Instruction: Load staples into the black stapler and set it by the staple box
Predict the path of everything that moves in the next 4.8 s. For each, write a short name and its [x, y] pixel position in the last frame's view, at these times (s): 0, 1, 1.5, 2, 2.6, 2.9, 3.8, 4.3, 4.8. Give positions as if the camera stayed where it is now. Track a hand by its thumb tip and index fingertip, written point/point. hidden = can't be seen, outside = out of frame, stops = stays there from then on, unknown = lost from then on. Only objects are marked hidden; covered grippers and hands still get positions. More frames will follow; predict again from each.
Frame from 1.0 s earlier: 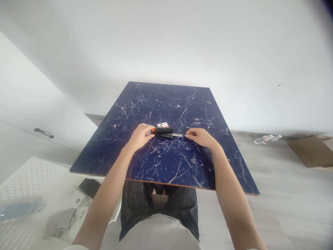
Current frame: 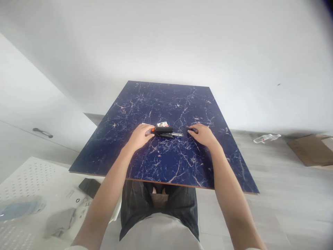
black stapler with orange button: [162, 131] [163, 131] [163, 131] [163, 131] [163, 131] [162, 131] [164, 131] [171, 133] [170, 134]
red and white staple box: hidden hidden hidden [146, 125] [146, 125] [146, 125] [146, 125] [148, 131] [152, 134]
left hand: [153, 134]/[155, 128] [153, 135]/[156, 128] [154, 134]/[156, 128] [154, 135]/[156, 128] [153, 135]/[155, 128] [154, 136]/[156, 127] [161, 140]/[161, 130] [148, 137]/[150, 128] [154, 142]/[158, 130]
right hand: [190, 131]/[188, 130] [179, 135]/[176, 135] [179, 135]/[175, 135] [179, 135]/[175, 135] [181, 133]/[179, 133] [185, 132]/[182, 131] [173, 136]/[175, 120] [170, 136]/[176, 136] [170, 136]/[175, 137]

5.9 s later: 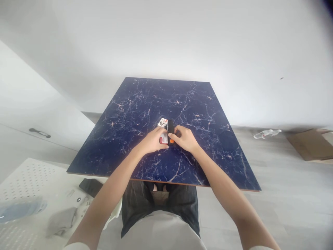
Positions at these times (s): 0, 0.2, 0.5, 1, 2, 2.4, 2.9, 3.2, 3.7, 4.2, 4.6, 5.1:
black stapler with orange button: [171, 131] [170, 131] [170, 131] [170, 132] [171, 131] [185, 125] [217, 117] [220, 117] [221, 115] [219, 120] stops
red and white staple box: [164, 139] [163, 139] [163, 139] [164, 138] [164, 138] [179, 130] [210, 124] stops
white staple box with black picture: [163, 123] [163, 123] [163, 125] [164, 127] [164, 126] [179, 120] [209, 114] stops
left hand: [167, 148]/[168, 135] [159, 127]/[160, 123] [163, 129]/[166, 125] [164, 146]/[168, 130] [165, 145]/[168, 133] [180, 137]/[181, 128] [212, 130]/[212, 122] [214, 130]/[214, 122] [209, 123]/[207, 112] [167, 127]/[170, 121] stops
right hand: [170, 134]/[175, 135] [170, 134]/[176, 136] [170, 134]/[176, 136] [171, 133]/[175, 136] [173, 131]/[171, 130] [188, 123]/[185, 122] [216, 119]/[215, 118] [218, 119]/[217, 118] [222, 113]/[222, 109] [167, 132]/[167, 120] stops

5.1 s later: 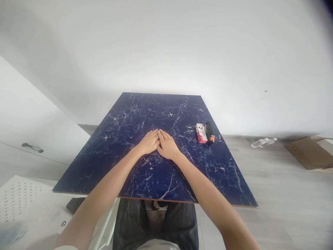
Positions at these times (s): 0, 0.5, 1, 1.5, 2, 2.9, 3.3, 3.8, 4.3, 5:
black stapler with orange button: [210, 133] [210, 133] [210, 133] [207, 129] [177, 125] [120, 129] stops
red and white staple box: [202, 138] [202, 138] [202, 138] [199, 136] [171, 130] [111, 136] [109, 133] [108, 133] hidden hidden
white staple box with black picture: [200, 128] [200, 128] [200, 128] [198, 128] [170, 125] [116, 127] stops
left hand: [160, 140]/[164, 133] [160, 140]/[164, 133] [160, 139]/[163, 136] [158, 137]/[161, 135] [154, 134]/[157, 131] [114, 136]/[115, 133] [110, 137]/[113, 133] [114, 138]/[114, 136] [111, 139]/[109, 132] [111, 138]/[111, 133]
right hand: [158, 145]/[158, 132] [159, 146]/[158, 133] [167, 140]/[163, 131] [196, 134]/[212, 123] [170, 131]/[181, 119] [127, 129]/[127, 122] [128, 130]/[126, 127] [130, 128]/[127, 127] [133, 124]/[132, 123] [133, 124]/[130, 125]

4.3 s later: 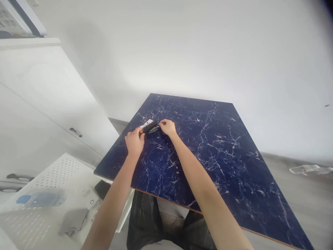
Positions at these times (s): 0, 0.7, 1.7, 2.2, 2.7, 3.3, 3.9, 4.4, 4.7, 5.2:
black stapler with orange button: [150, 128] [149, 128] [149, 128] [148, 129] [148, 129] [150, 130] [150, 130] [150, 129] [153, 131] [161, 135]
white staple box with black picture: [148, 122] [148, 122] [148, 122] [148, 122] [148, 122] [148, 122] [148, 122] [148, 122] [148, 122] [158, 126]
left hand: [142, 134]/[141, 128] [143, 134]/[142, 129] [142, 134]/[142, 129] [144, 135]/[142, 128] [144, 135]/[142, 128] [141, 131]/[142, 128] [133, 127]/[137, 125] [138, 129]/[142, 127] [143, 127]/[144, 124] [157, 133]/[161, 126]
right hand: [161, 124]/[160, 122] [162, 124]/[159, 124] [164, 128]/[164, 124] [161, 130]/[156, 127] [164, 129]/[162, 126] [161, 135]/[162, 131] [158, 137]/[159, 132] [157, 139]/[157, 132] [160, 139]/[157, 130] [173, 131]/[171, 127]

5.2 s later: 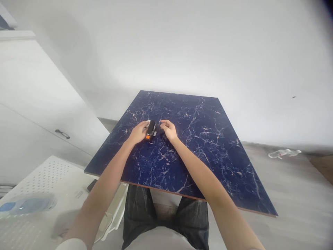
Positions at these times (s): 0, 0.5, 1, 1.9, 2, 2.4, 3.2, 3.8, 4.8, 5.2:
black stapler with orange button: [151, 131] [176, 144] [177, 145] [175, 140] [174, 140] [174, 140] [171, 138] [169, 136] [174, 141] [174, 141]
white staple box with black picture: [148, 123] [175, 135] [180, 135] stops
silver strip of staples: [155, 134] [155, 134] [155, 134] [155, 134] [155, 134] [155, 134] [155, 134] [195, 151] [191, 146] [192, 145]
left hand: [147, 129]/[151, 123] [171, 140]/[177, 134] [175, 155]/[180, 141] [166, 141]/[168, 137] [166, 141]/[168, 137] [165, 142]/[167, 137] [162, 140]/[163, 134] [160, 139]/[161, 133] [165, 141]/[166, 136] [165, 141]/[166, 136]
right hand: [162, 127]/[160, 122] [184, 141]/[177, 133] [186, 147]/[185, 144] [184, 146]/[185, 145] [182, 145]/[186, 147] [183, 145]/[186, 147] [198, 152]/[198, 149] [195, 151]/[195, 150] [192, 146]/[189, 147] [194, 146]/[191, 147]

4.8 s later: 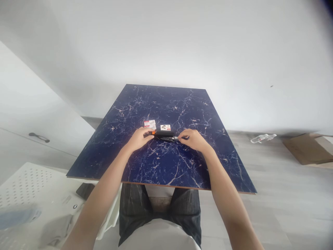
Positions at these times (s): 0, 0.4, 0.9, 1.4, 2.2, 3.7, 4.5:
black stapler with orange button: [162, 135] [163, 135] [163, 135] [162, 134] [165, 134] [171, 135] [170, 136]
red and white staple box: [150, 124] [150, 124] [150, 124] [150, 124] [150, 124] [147, 131] [163, 142]
left hand: [153, 136]/[155, 130] [153, 136]/[155, 131] [153, 137]/[155, 130] [154, 140]/[156, 133] [163, 147]/[163, 136] [150, 139]/[151, 128] [165, 150]/[166, 138]
right hand: [181, 139]/[178, 140] [182, 139]/[179, 139] [182, 139]/[180, 140] [188, 138]/[185, 138] [173, 139]/[175, 136] [170, 138]/[171, 133] [170, 137]/[170, 135]

